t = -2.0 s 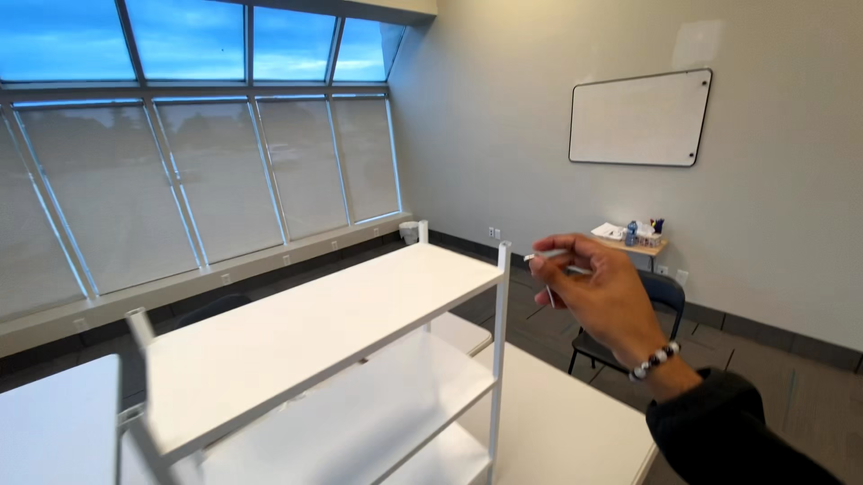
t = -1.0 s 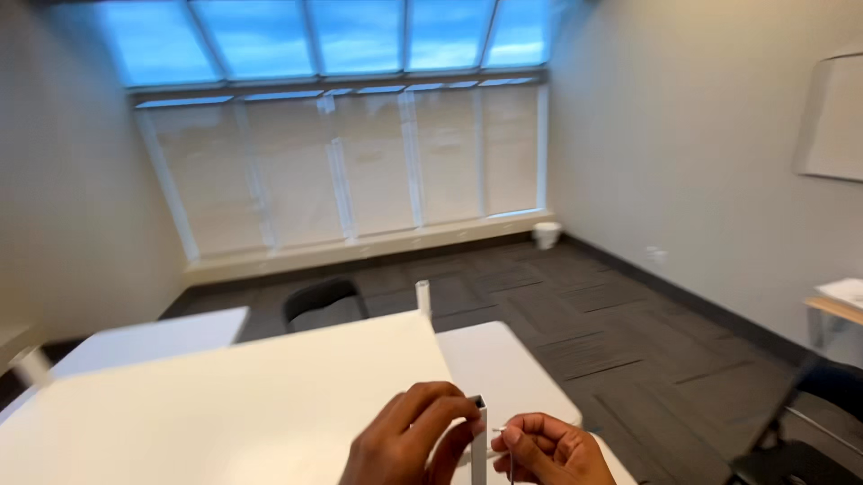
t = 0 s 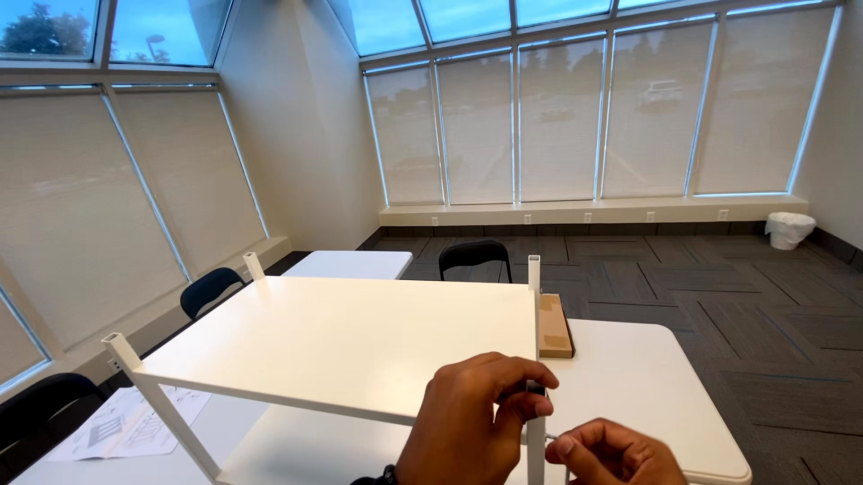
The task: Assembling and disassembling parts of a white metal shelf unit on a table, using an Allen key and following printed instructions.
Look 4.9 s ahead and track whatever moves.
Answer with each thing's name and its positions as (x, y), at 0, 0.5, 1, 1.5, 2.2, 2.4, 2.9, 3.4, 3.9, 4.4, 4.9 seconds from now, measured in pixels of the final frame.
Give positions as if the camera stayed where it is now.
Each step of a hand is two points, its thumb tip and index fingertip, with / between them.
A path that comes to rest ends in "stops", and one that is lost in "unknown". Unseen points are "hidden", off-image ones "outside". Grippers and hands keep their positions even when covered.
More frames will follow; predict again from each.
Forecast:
silver Allen key: (570, 449) (557, 439) (570, 456) (570, 444) (560, 434) (560, 434) (565, 413) (578, 470) (564, 426) (570, 422) (572, 451)
left hand: (518, 401)/(552, 394) (538, 402)/(550, 394) (528, 395)/(543, 398) (523, 401)/(544, 403) (519, 403)/(545, 403) (519, 406)/(545, 401) (532, 390)/(544, 394) (540, 393)/(552, 395) stops

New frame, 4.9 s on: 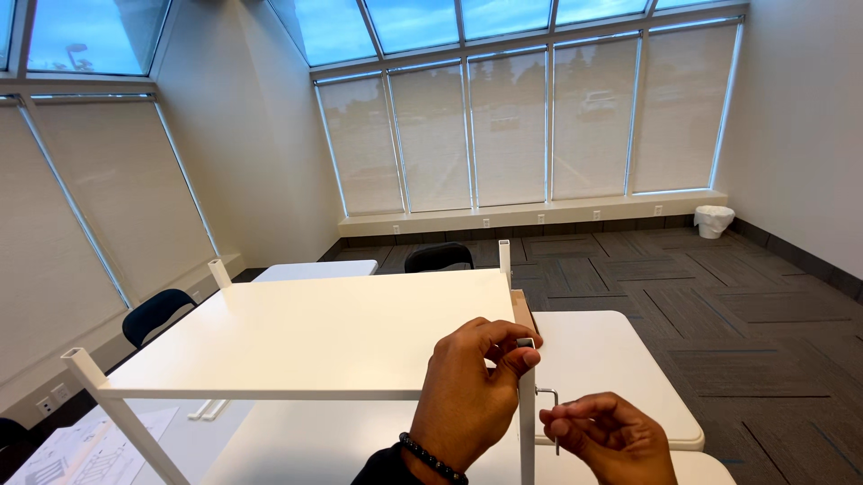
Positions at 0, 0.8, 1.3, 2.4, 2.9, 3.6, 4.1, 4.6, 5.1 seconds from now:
silver Allen key: (556, 415) (548, 371) (553, 366) (549, 354) (562, 418) (549, 371) (553, 386) stops
left hand: (528, 349)/(539, 342) (520, 357)/(522, 358) (510, 361)/(520, 359) (519, 358)/(521, 361) (517, 362)/(522, 360) (487, 412)/(527, 355) (489, 408)/(526, 352) (492, 405)/(526, 351) (496, 406)/(528, 351)
right hand: (552, 429)/(565, 416) (553, 394)/(552, 370) (574, 373)/(568, 349) (552, 367)/(558, 353) (571, 412)/(549, 400) (558, 384)/(550, 367) (567, 399)/(564, 374) (564, 371)/(561, 373) (563, 400)/(552, 386)

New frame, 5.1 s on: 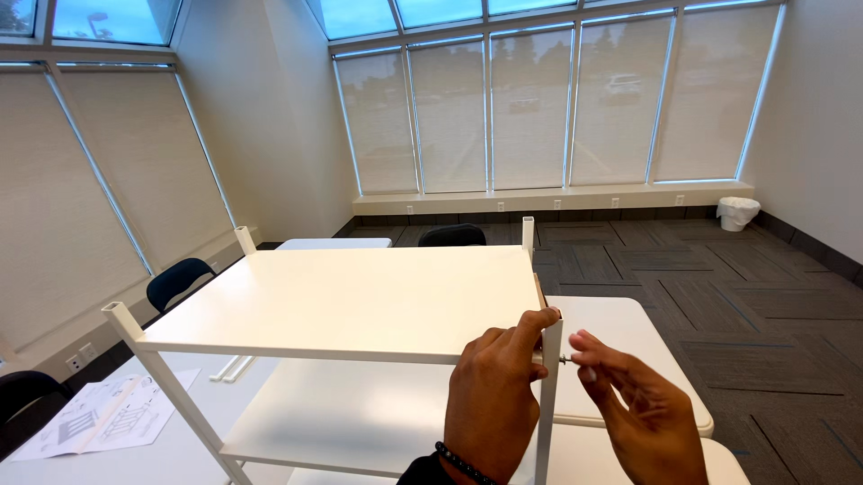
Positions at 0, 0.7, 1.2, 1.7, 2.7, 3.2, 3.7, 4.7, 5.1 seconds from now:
silver Allen key: (573, 360) (576, 357) (577, 341) (576, 335) (592, 387) (595, 356) (623, 463) outside outside
left hand: (517, 376)/(553, 324) (515, 375)/(554, 320) (516, 380)/(553, 323) (518, 380)/(552, 322) (512, 382)/(552, 321) (519, 380)/(557, 319) outside outside (574, 432)/(528, 381)
right hand: (584, 373)/(574, 360) (581, 373)/(577, 351) (590, 363)/(581, 352) (584, 372)/(580, 354) (597, 380)/(577, 379) (598, 359)/(592, 346) (616, 448)/(610, 438) outside (604, 390)/(584, 391)

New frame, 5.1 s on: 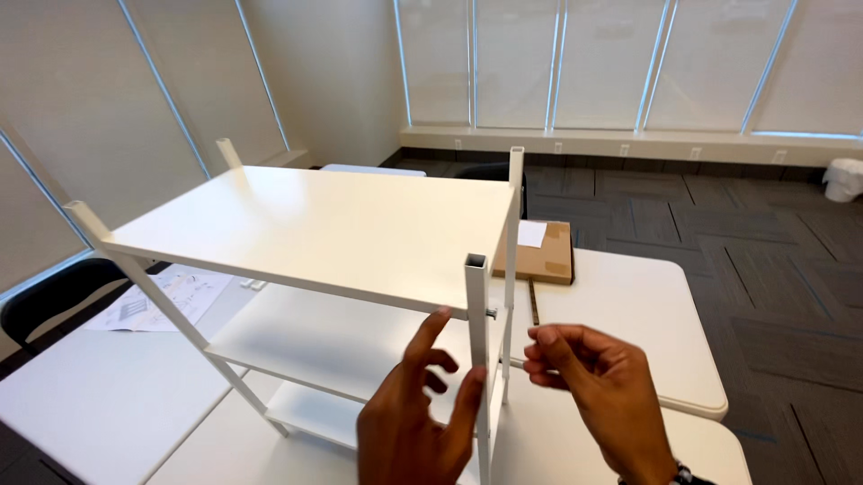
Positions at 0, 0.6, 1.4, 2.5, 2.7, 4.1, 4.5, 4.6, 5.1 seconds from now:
silver Allen key: outside outside outside outside outside (613, 431) (584, 340) (568, 322) (546, 248)
small silver screw: (491, 313) (497, 318) (572, 383) (645, 452) (642, 445) hidden hidden hidden hidden
left hand: (481, 376)/(440, 317) (487, 349)/(467, 274) (520, 445)/(497, 453) outside outside unknown
right hand: (543, 341)/(527, 339) (499, 327)/(494, 314) (587, 390)/(573, 382) (644, 457)/(638, 456) (640, 450)/(638, 445) (616, 410)/(611, 412) (585, 319)/(579, 325) (568, 299)/(563, 307) (549, 226)/(542, 237)

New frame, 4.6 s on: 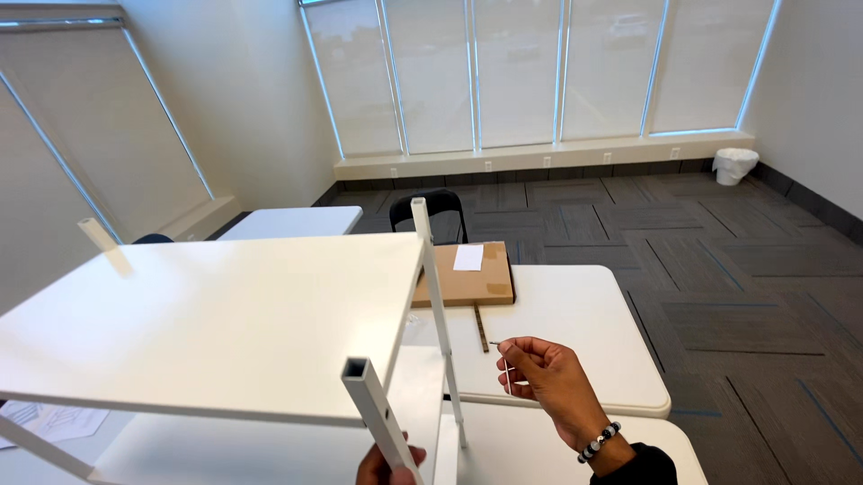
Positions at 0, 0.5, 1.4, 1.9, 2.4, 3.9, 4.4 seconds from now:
silver Allen key: (507, 366) (475, 296) (474, 268) (464, 238) (460, 253) (470, 238) (470, 274)
right hand: (501, 346)/(499, 354) (468, 275)/(465, 286) (457, 252)/(456, 259) (453, 245)/(454, 243) (483, 236)/(458, 251) (464, 244)/(455, 244) (454, 265)/(461, 245)

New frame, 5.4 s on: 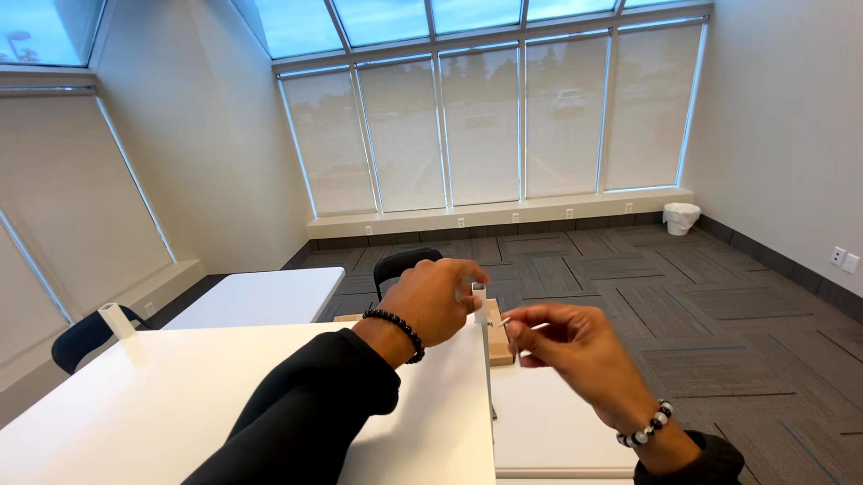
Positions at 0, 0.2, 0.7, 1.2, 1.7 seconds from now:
silver Allen key: (511, 330) (421, 378) (422, 384) stops
left hand: (472, 297)/(484, 287) (437, 291)/(486, 289) (453, 310)/(486, 285) (471, 294)/(481, 280) (470, 296)/(479, 282)
right hand: (505, 333)/(499, 324) (431, 376)/(427, 373) (443, 354)/(432, 351) (491, 319)/(491, 329) (484, 335)/(493, 321)

